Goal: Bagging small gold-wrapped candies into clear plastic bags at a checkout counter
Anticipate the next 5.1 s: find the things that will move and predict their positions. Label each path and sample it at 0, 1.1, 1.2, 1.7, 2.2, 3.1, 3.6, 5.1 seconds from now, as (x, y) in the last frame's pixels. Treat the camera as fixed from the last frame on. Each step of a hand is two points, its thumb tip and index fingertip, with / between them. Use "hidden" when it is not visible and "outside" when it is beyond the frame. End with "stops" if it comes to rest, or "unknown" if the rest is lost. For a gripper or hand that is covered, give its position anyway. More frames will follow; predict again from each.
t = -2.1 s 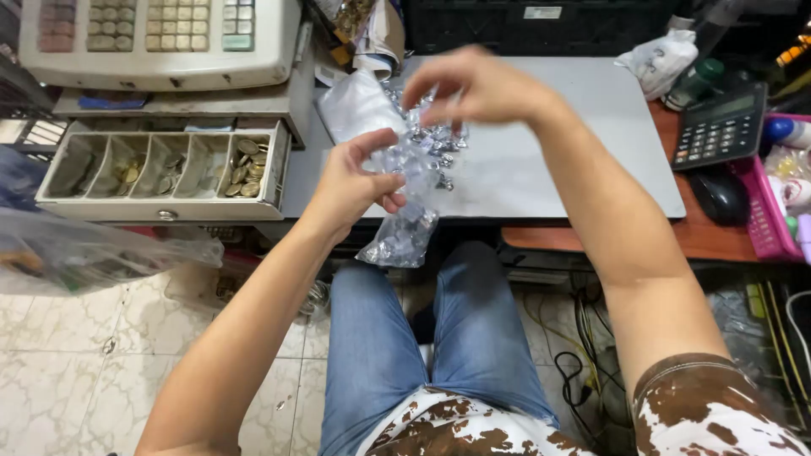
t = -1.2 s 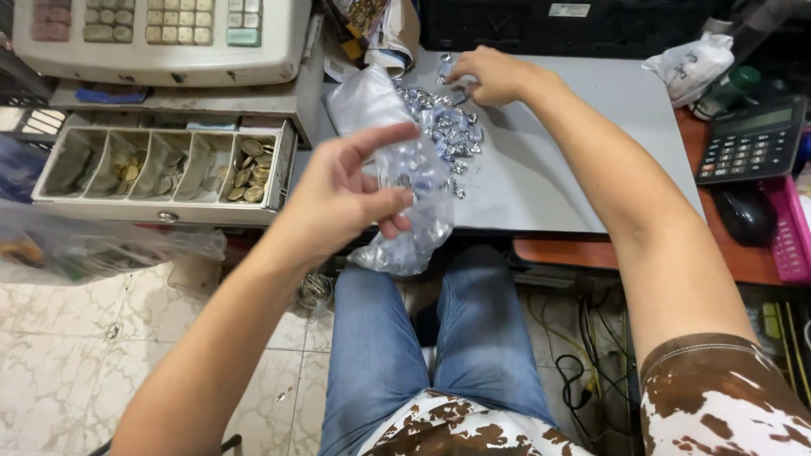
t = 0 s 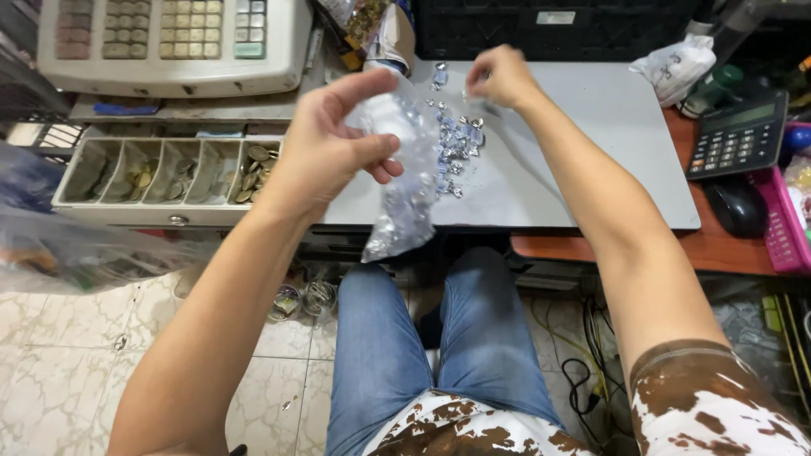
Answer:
clear plastic bag filled with candies: (403, 203) (401, 210) (401, 209) (417, 228) (411, 239) (430, 276) (401, 323) (430, 338)
handful of shiny wrapped candies: (482, 89) (456, 127) (463, 119) (444, 121) hidden hidden hidden hidden
left hand: (400, 145)/(394, 82) (408, 157)/(399, 104) (405, 160)/(399, 107) (437, 170)/(433, 117) (419, 190)/(427, 142) (394, 285)/(419, 270) (410, 311)/(429, 304) (419, 330)/(433, 316)
right hand: (474, 91)/(468, 87) (460, 138)/(454, 124) (461, 129)/(456, 119) (438, 137)/(438, 113) (434, 205)/(419, 195) (427, 305)/(416, 249) (404, 362)/(422, 370) (432, 331)/(436, 307)

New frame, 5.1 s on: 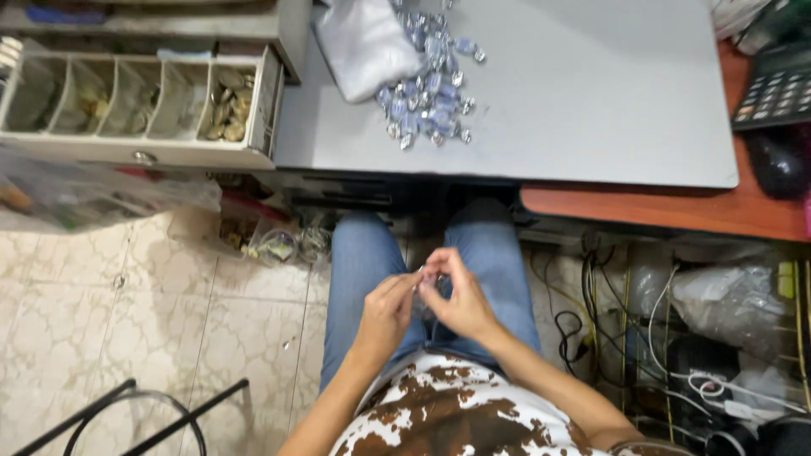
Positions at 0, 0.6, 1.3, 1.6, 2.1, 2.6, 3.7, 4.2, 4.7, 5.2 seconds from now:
clear plastic bag filled with candies: (422, 294) (419, 276) (440, 321) (492, 213) (618, 4) stops
white pack of plastic bags: (366, 48) (366, 48) (366, 48) (366, 48) (366, 48) (357, 21) (353, 30) (350, 28) (379, 32) outside
left hand: (411, 286)/(426, 272) (419, 286)/(419, 282) (456, 306)/(437, 306) (475, 256)/(460, 191) (365, 61)/(367, 47) (363, 45)/(356, 41) (368, 79)/(360, 59) (381, 81)/(380, 67) (334, 24)/(330, 9) (331, 30)/(331, 36)
right hand: (424, 287)/(430, 263) (424, 279)/(423, 279) (459, 270)/(449, 268) (585, 133)/(575, 148) (449, 19)/(441, 14) (389, 17)/(381, 14) (384, 69)/(378, 41) (390, 63)/(374, 43) outside (364, 32)/(342, 3)

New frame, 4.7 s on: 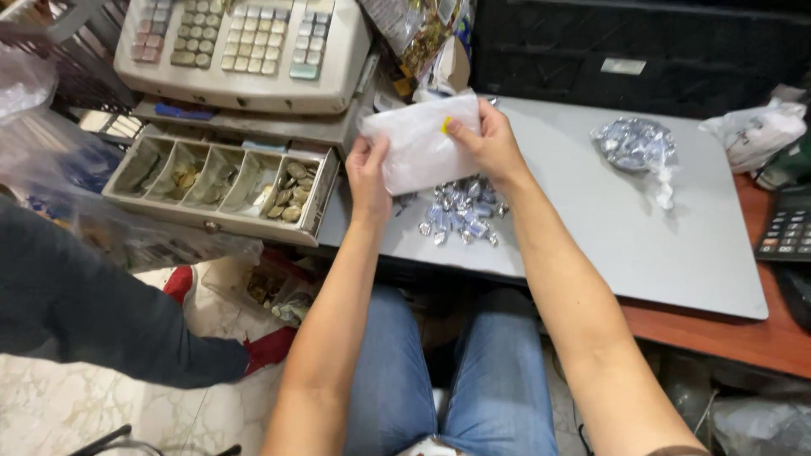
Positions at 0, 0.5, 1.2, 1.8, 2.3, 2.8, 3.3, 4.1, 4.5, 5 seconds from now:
white pack of plastic bags: (423, 143) (405, 111) (421, 120) (419, 137) (426, 141) (423, 137) (416, 131) (412, 125) (410, 129) (392, 125)
thin clear plastic bag: hidden hidden hidden hidden hidden hidden hidden hidden (439, 135) (410, 128)
left hand: (387, 133)/(385, 122) (383, 137)/(383, 142) (401, 144)/(403, 116) (442, 164)/(414, 119) (437, 168)/(416, 128) (429, 172)/(407, 123) (426, 171)/(421, 137) (414, 157)/(417, 140) (406, 158)/(414, 133) (400, 149)/(396, 132)
right hand: (445, 119)/(452, 110) (411, 144)/(396, 124) (409, 150)/(416, 130) (417, 135)/(413, 138) (419, 155)/(418, 140) (416, 163)/(407, 166) (405, 153)/(402, 159) (414, 145)/(407, 148) (452, 123)/(447, 129) (418, 110)/(411, 122)

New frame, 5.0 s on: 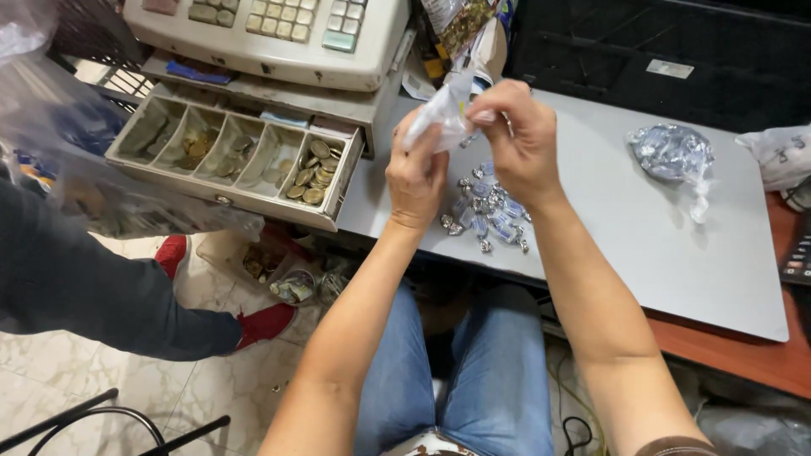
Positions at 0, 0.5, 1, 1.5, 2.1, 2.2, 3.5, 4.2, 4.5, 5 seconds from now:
white pack of plastic bags: (440, 117) (464, 123) (556, 438) outside (448, 84) (450, 82) (476, 103) stops
thin clear plastic bag: (466, 123) (503, 96) (641, 387) (503, 262) (452, 216) (458, 219) (578, 138) (534, 120) (539, 118) (543, 109)
left hand: (439, 141)/(439, 123) (462, 159)/(459, 137) (501, 405)/(550, 387) (431, 410)/(478, 404) (466, 132)/(486, 95) (473, 131)/(488, 95) (525, 121)/(513, 103) (487, 85)/(473, 64) (479, 80)/(464, 65) (474, 76)/(457, 70)
right hand: (478, 104)/(468, 117) (552, 74)/(535, 77) (749, 373)/(731, 354) unknown

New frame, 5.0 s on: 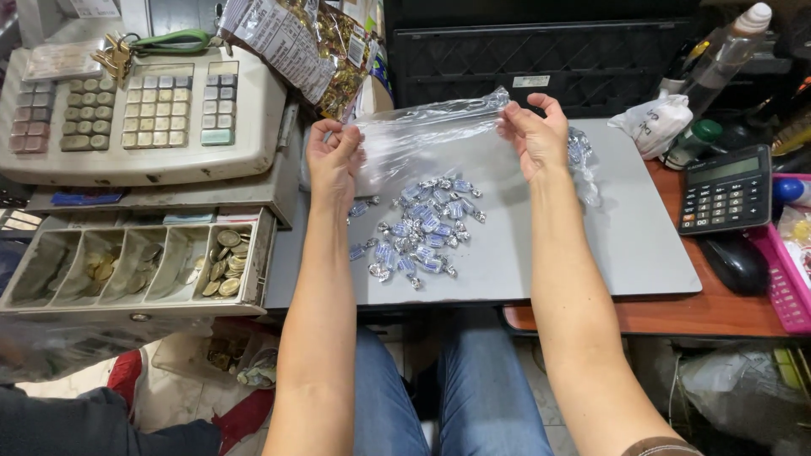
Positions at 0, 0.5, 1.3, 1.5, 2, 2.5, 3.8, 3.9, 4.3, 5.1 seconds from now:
thin clear plastic bag: (426, 137) (418, 147) (387, 133) (363, 145) (382, 154) (403, 180) (424, 92) (439, 89) (433, 79) (411, 106)
left hand: (353, 125)/(338, 123) (350, 123)/(331, 121) (351, 133)/(355, 145) (336, 141)/(352, 132) (365, 128)/(369, 118) (399, 160)/(409, 137) (415, 81)/(425, 41) (419, 63)/(430, 28) (414, 61)/(440, 11) (392, 63)/(394, 77)
right hand: (508, 106)/(529, 98) (486, 113)/(516, 95) (434, 120)/(451, 110) (424, 139)/(412, 119) (417, 158)/(414, 146) (374, 108)/(381, 98) (501, 166)/(451, 151) (490, 186)/(446, 176) (482, 161)/(469, 156) (450, 227)/(429, 202)

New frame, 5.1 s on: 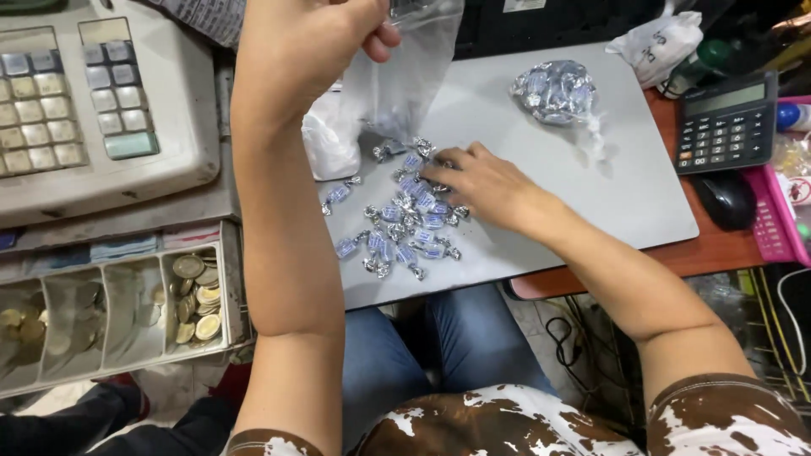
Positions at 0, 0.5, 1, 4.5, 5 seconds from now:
thin clear plastic bag: (408, 73) (417, 52) (408, 52) (400, 61) hidden
handful of shiny wrapped candies: (441, 184) (533, 88) hidden hidden hidden
left hand: (374, 9)/(379, 33) (392, 14)/outside outside (393, 8)/(394, 26) unknown
right hand: (449, 199)/(422, 171) (516, 66)/(500, 61) outside unknown

